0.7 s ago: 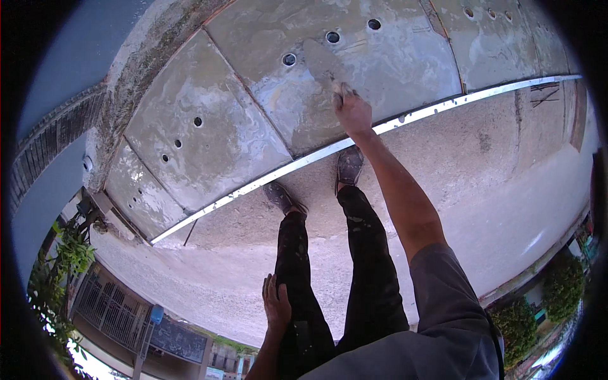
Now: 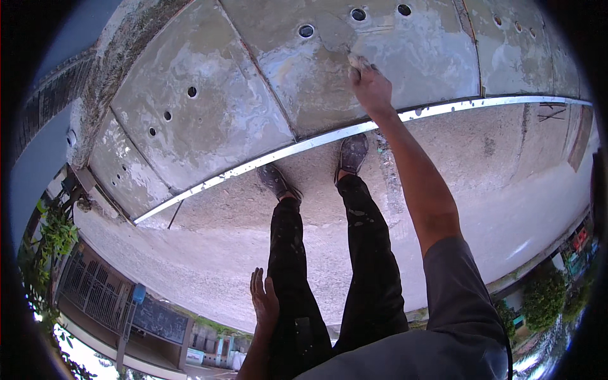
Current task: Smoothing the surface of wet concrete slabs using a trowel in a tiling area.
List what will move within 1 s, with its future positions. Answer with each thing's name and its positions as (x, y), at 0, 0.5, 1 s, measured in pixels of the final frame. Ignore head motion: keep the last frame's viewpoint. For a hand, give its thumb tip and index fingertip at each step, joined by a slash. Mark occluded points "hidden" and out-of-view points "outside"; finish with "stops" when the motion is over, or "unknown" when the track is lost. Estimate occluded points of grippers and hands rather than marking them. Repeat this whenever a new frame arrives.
cement-covered trowel with wooden handle: (342, 43) (316, 64) (317, 62)
right hand: (352, 68)/(358, 63) (334, 93)/(340, 87) (338, 88)/(341, 78)

